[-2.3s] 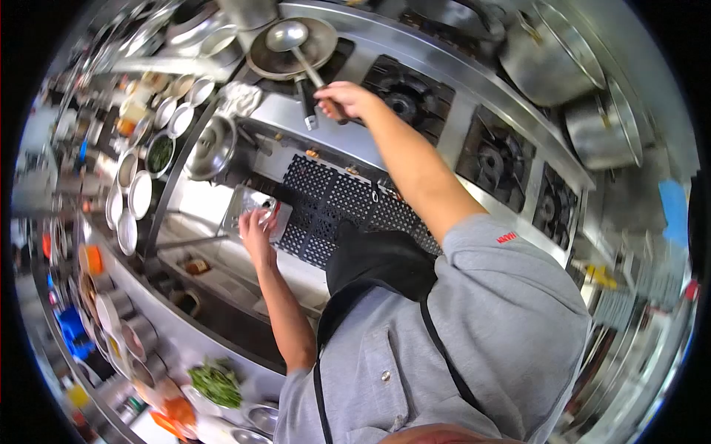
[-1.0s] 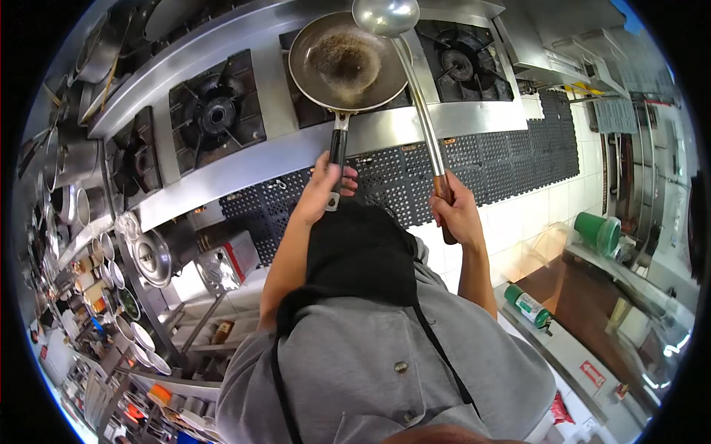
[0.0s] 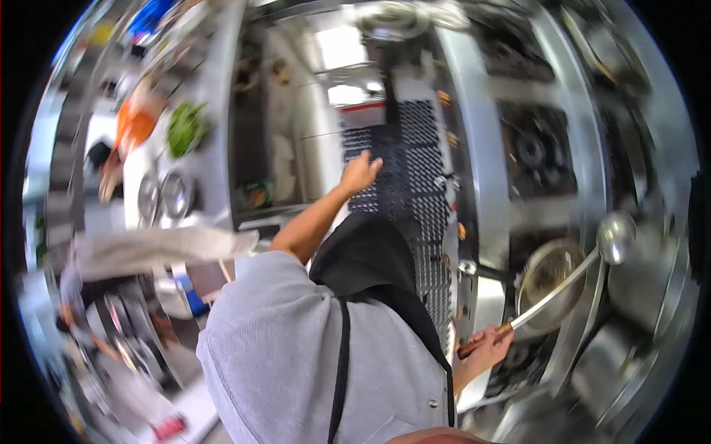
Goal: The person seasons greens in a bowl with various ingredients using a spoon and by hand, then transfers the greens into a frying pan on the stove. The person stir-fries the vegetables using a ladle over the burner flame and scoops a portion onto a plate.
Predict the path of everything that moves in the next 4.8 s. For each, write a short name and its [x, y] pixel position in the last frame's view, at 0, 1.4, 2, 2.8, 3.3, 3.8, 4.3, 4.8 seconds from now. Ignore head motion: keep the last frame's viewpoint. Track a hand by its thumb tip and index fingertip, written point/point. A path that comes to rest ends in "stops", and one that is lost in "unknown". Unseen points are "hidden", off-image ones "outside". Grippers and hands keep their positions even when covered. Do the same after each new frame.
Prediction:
long steel ladle with wooden handle: [561, 289] [556, 259] [558, 336] [573, 344] [570, 174] [544, 167] [523, 183] [513, 169]
red long-nosed gas lighter: hidden [71, 293] [423, 312] [291, 272] [79, 298] hidden hidden hidden
left hand: [381, 162]/[367, 155] [77, 307]/[69, 298] [394, 329]/[415, 311] [304, 296]/[301, 280] [87, 301]/[89, 298] [59, 287]/[60, 286] [172, 150]/[172, 160] [166, 153]/[166, 153]
right hand: [492, 327]/[509, 318] [439, 361]/[466, 344] [502, 391]/[517, 381] [508, 388]/[525, 379] [472, 295]/[498, 265] [426, 262]/[455, 234] [443, 231]/[454, 215] [472, 166]/[474, 170]

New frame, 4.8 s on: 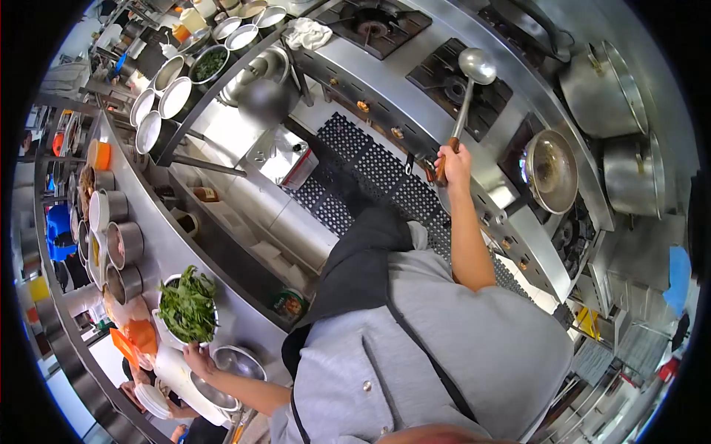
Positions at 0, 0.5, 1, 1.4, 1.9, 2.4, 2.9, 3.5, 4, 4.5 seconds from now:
long steel ladle with wooden handle: [461, 117] [469, 101] [460, 30] stops
steel colander bowl: [187, 311] [187, 264] [199, 175] [200, 136] [208, 90] [210, 92] [210, 89] [211, 79] [211, 77] [213, 67]
pile of leafy greens: [189, 306] [184, 259] [201, 171] [200, 131] [208, 86] [210, 87] [210, 84] [212, 74] [212, 73] [214, 63]
small metal spoon: [260, 21] [260, 21] [260, 21] [240, 25] outside [254, 4] [256, 4] [264, 7] [254, 9] [266, 3]
left hand: [191, 341]/[190, 341] [197, 304]/[194, 305] [195, 211]/[192, 211] [197, 170]/[195, 172] [199, 120]/[196, 120] [200, 122]/[198, 122] [200, 118]/[198, 118] [199, 107]/[197, 107] [200, 105]/[197, 104] [200, 92]/[198, 91]
right hand: [442, 146]/[444, 147] [445, 116]/[464, 102] [272, 20]/[276, 21] [247, 20]/[248, 20] outside [261, 4]/[260, 5] [262, 4]/[261, 5] outside/[274, 2] [260, 8]/[259, 9] outside

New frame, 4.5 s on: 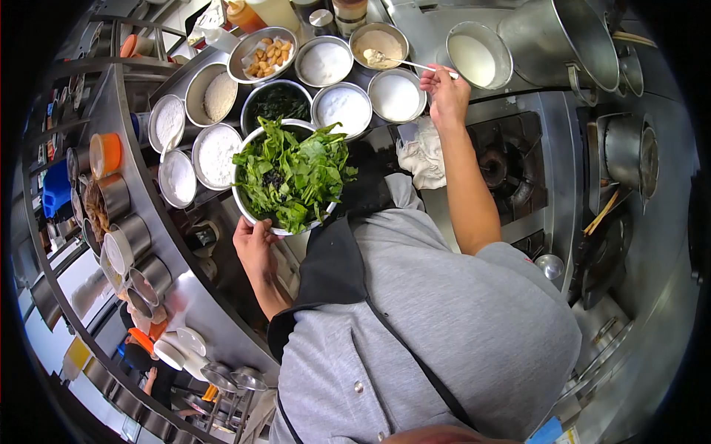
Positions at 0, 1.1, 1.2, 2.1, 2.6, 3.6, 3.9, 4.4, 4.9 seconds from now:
steel colander bowl: [288, 176] [300, 166] [300, 167] [332, 150] [320, 147] [279, 178] [265, 190] [258, 191] [252, 192]
pile of leafy greens: [291, 174] [304, 164] [305, 165] [340, 149] [327, 145] [283, 176] [268, 185] [261, 186] [255, 188]
small metal spoon: [405, 63] [405, 102] [406, 105] [388, 51] [402, 55] [405, 44] stops
left hand: [265, 218]/[263, 215] [272, 204]/[273, 201] [273, 205]/[274, 201] [297, 185]/[293, 186] [286, 184]/[284, 185] [260, 218]/[257, 220] [255, 232]/[252, 237] [251, 233]/[249, 231] [248, 234]/[247, 235]
right hand: [437, 67]/[429, 65] [428, 101]/[420, 104] [431, 103]/[422, 104] [400, 56]/[397, 54] [438, 56]/[431, 56] [285, 48]/[275, 43] [277, 56]/[269, 53] stops

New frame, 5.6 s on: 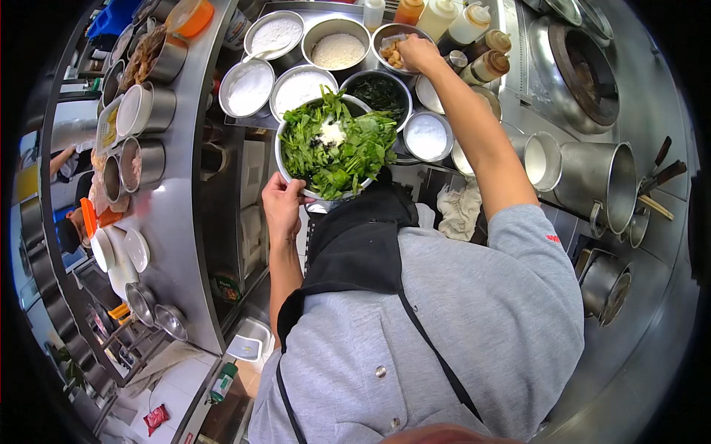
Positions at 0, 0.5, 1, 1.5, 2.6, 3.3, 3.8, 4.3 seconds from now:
long steel ladle with wooden handle: hidden hidden hidden hidden [464, 333] [498, 402] [522, 381] [520, 390]
steel colander bowl: [332, 147] [333, 146] [336, 138] [351, 133] [363, 284] [363, 352] [373, 339] [389, 322]
pile of leafy greens: [337, 144] [337, 144] [342, 136] [358, 138] [365, 276] [364, 341] [377, 328] [392, 314]
few golden fried garlic cloves: hidden [412, 48] [420, 47] [330, 115] [370, 268] [365, 344] [372, 329] [391, 310]
left hand: [300, 180]/[300, 179] [300, 178]/[299, 179] [305, 169]/[302, 173] [319, 156]/[317, 155] [331, 271]/[334, 267] [335, 350]/[339, 345] [340, 338]/[343, 333] [357, 320]/[361, 316]
right hand: [408, 57]/[407, 52] [414, 45]/[413, 46] [419, 44]/[421, 39] [332, 108]/[326, 99] [414, 334]/[418, 343] [450, 434]/[449, 433] [490, 409]/[487, 411] [488, 433]/[486, 432]

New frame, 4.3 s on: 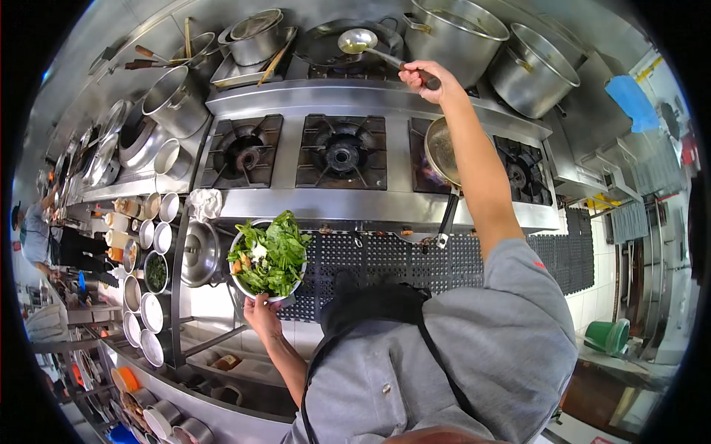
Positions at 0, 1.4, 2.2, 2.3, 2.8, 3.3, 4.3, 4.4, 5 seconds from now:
long steel ladle with wooden handle: [387, 57] [493, 191] [529, 204] [527, 205] [520, 205] [521, 201] [546, 108] [542, 73] [492, 23]
steel colander bowl: [268, 261] [397, 177] [454, 128] [460, 129] [481, 116] [487, 116] [362, 117] [323, 152] [255, 199]
pile of leafy greens: [271, 256] [390, 175] [454, 140] [459, 142] [464, 155] stops
few golden fried garlic cloves: [242, 263] [378, 153] hidden hidden hidden hidden hidden hidden hidden
left hand: [263, 293]/[259, 290] [365, 189]/[363, 190] [463, 121]/[460, 117] [468, 126]/[465, 121] [482, 114]/[480, 110] [480, 110]/[481, 104] [342, 133]/[336, 127] [305, 176]/[302, 173] [248, 225]/[245, 222]
right hand: [405, 65]/[409, 69] [493, 245]/[493, 245] [515, 264]/[522, 257] [515, 265]/[522, 259] [509, 264]/[522, 245] [524, 268]/[533, 242] [546, 182]/[546, 164] [547, 131]/[547, 118] [503, 34]/[504, 37]

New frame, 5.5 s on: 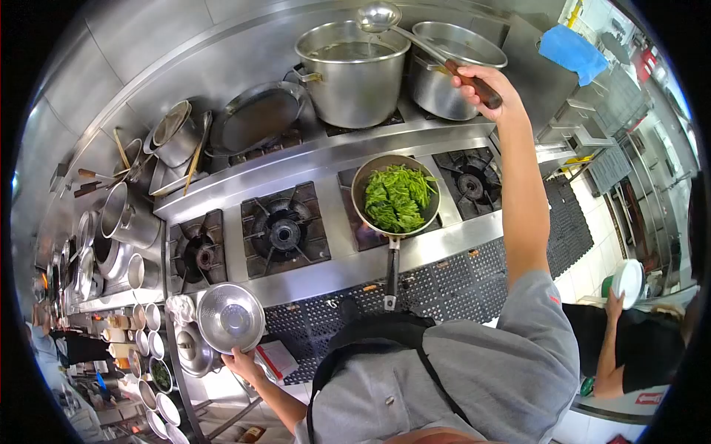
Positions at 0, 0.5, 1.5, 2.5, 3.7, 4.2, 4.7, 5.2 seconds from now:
long steel ladle with wooden handle: [427, 48] [493, 190] [390, 73] [472, 203] [454, 237] [454, 228] stops
frying pan with black handle: [396, 194] [396, 194] [396, 194] [396, 194] [391, 203] [393, 202] [403, 223] [411, 227]
steel colander bowl: [230, 319] [307, 362] outside hidden hidden hidden hidden hidden
pile of leafy greens: [398, 198] [398, 198] [398, 198] [398, 198] [394, 207] [395, 210] [406, 225] [415, 221]
left hand: [233, 347]/[230, 343] [312, 389]/[302, 384] outside [374, 307]/[366, 307] [408, 283]/[406, 290] [411, 284]/[406, 288] [431, 301]/[428, 303] [443, 305]/[439, 308]
right hand: [460, 69]/[457, 71] [534, 231]/[521, 220] [385, 89]/[393, 97] [477, 258]/[476, 246] [455, 300]/[460, 297] [462, 284]/[463, 279] [474, 283]/[475, 279] [472, 284]/[474, 276]

